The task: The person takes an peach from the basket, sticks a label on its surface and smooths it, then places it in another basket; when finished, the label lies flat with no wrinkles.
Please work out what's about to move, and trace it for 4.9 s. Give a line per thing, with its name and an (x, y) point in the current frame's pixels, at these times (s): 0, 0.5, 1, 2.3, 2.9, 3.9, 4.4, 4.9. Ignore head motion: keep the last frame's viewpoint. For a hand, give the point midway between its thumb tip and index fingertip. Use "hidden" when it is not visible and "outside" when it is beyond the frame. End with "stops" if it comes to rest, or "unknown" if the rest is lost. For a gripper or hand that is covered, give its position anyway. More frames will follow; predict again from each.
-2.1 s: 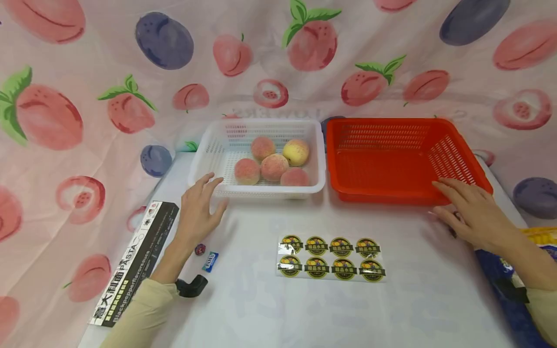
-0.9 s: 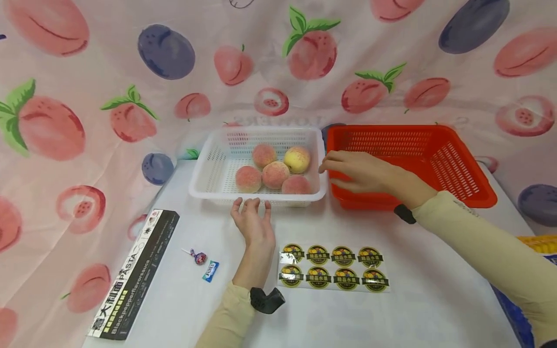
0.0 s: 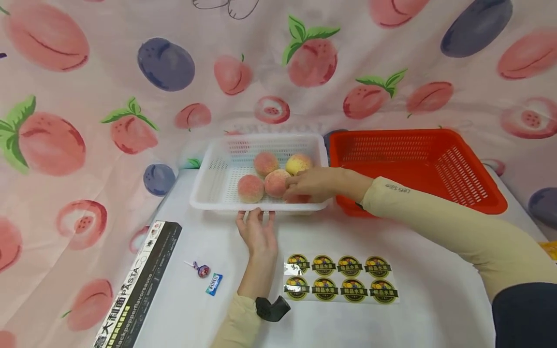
pink peach: (298, 197) (296, 195) (296, 195) (314, 191) (332, 208) (338, 235) (338, 232) (336, 229)
round black and gold label: (297, 264) (297, 264) (297, 264) (297, 264) (297, 264) (297, 264) (297, 264) (314, 269)
sheet of round labels: (339, 278) (339, 278) (339, 278) (339, 278) (339, 278) (339, 278) (339, 278) (355, 281)
left hand: (253, 205) (254, 204) (255, 205) (255, 204) (255, 205) (260, 205) (300, 252) (319, 270)
right hand: (295, 201) (294, 202) (293, 200) (314, 193) (331, 212) (334, 235) (340, 232) (344, 262)

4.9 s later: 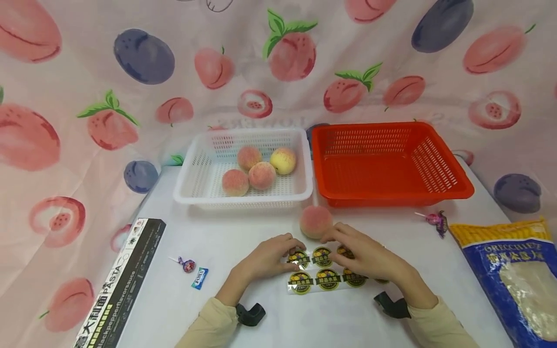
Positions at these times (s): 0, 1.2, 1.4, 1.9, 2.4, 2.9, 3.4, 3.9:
round black and gold label: (298, 259) (304, 257) (308, 256) (317, 230) (319, 225) (320, 224) stops
left hand: (303, 259) (305, 258) (306, 258) (311, 224) (314, 217) (318, 213) (320, 218) (318, 214)
right hand: (326, 250) (316, 264) (317, 262) (326, 231) (329, 225) (326, 213) stops

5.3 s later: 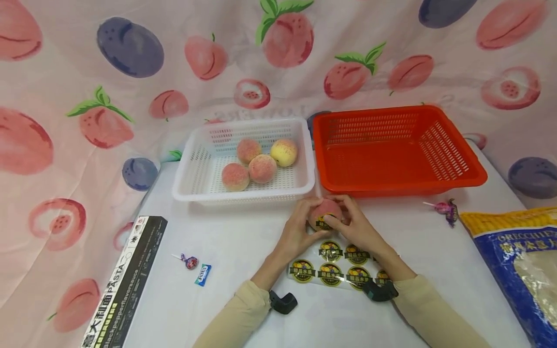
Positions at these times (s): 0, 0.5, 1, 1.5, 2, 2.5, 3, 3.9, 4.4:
pink peach: (326, 215) (325, 220) (323, 223) (324, 229) (349, 155) (361, 155) (358, 164) (348, 167) (348, 167)
round black and gold label: (325, 222) (331, 227) (332, 221) (331, 227) (353, 154) (365, 155) (362, 163) (359, 171) (359, 171)
left hand: (326, 217) (329, 222) (333, 221) (334, 230) (355, 161) (364, 162) (364, 170) (357, 156) (340, 166)
right hand: (328, 208) (338, 206) (406, 195) (408, 190) (408, 187) (407, 186) (406, 187) (402, 191) (403, 195)

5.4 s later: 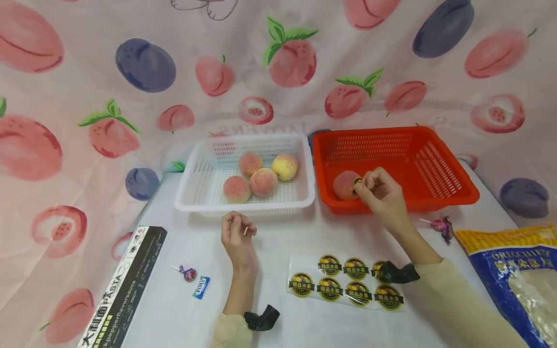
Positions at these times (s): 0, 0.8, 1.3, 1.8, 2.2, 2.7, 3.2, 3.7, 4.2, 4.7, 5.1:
pink peach: (264, 183) (264, 183) (264, 183) (264, 183) (263, 183) (262, 185) (263, 185) (266, 182) (268, 179) (275, 178) (295, 188)
right hand: (364, 189) (303, 171) (277, 179) (263, 190) (262, 190) (263, 193) (262, 191) (265, 190) (266, 187) (274, 186) (295, 194)

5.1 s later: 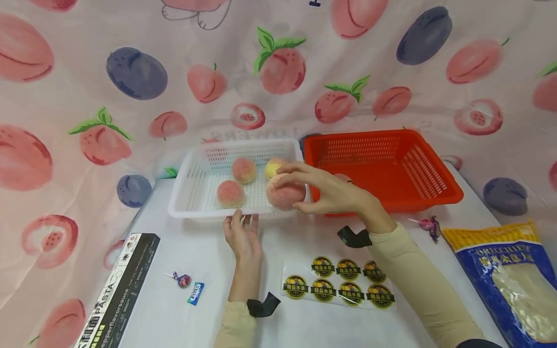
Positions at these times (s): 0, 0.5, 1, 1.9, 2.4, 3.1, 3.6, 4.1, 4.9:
pink peach: (285, 191) (308, 213) (313, 239) (317, 235) stops
round black and gold label: (322, 267) (322, 267) (322, 267) (319, 276) (320, 276) (317, 278) (315, 283) (315, 283) (321, 279)
sheet of round labels: (337, 280) (337, 280) (337, 280) (335, 286) (336, 289) (333, 292) (332, 293) (332, 293) (332, 284)
left hand: (240, 210) (283, 230) (292, 267) (311, 270) (316, 273) (309, 267) stops
right hand: (286, 198) (309, 219) (309, 238) (320, 231) (334, 272) (321, 278) (321, 279) (317, 278) (329, 274)

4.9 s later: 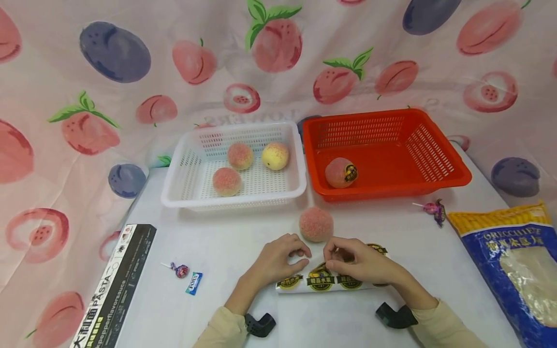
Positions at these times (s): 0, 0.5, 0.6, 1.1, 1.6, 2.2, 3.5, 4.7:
round black and gold label: (320, 270) (321, 269) (321, 269) (325, 259) (322, 240) (317, 231) stops
left hand: (310, 259) (311, 268) (312, 272) (315, 274) (313, 239) (308, 221) (317, 219) (309, 217)
right hand: (329, 265) (325, 261) (325, 262) (331, 251) (327, 234) (323, 219) stops

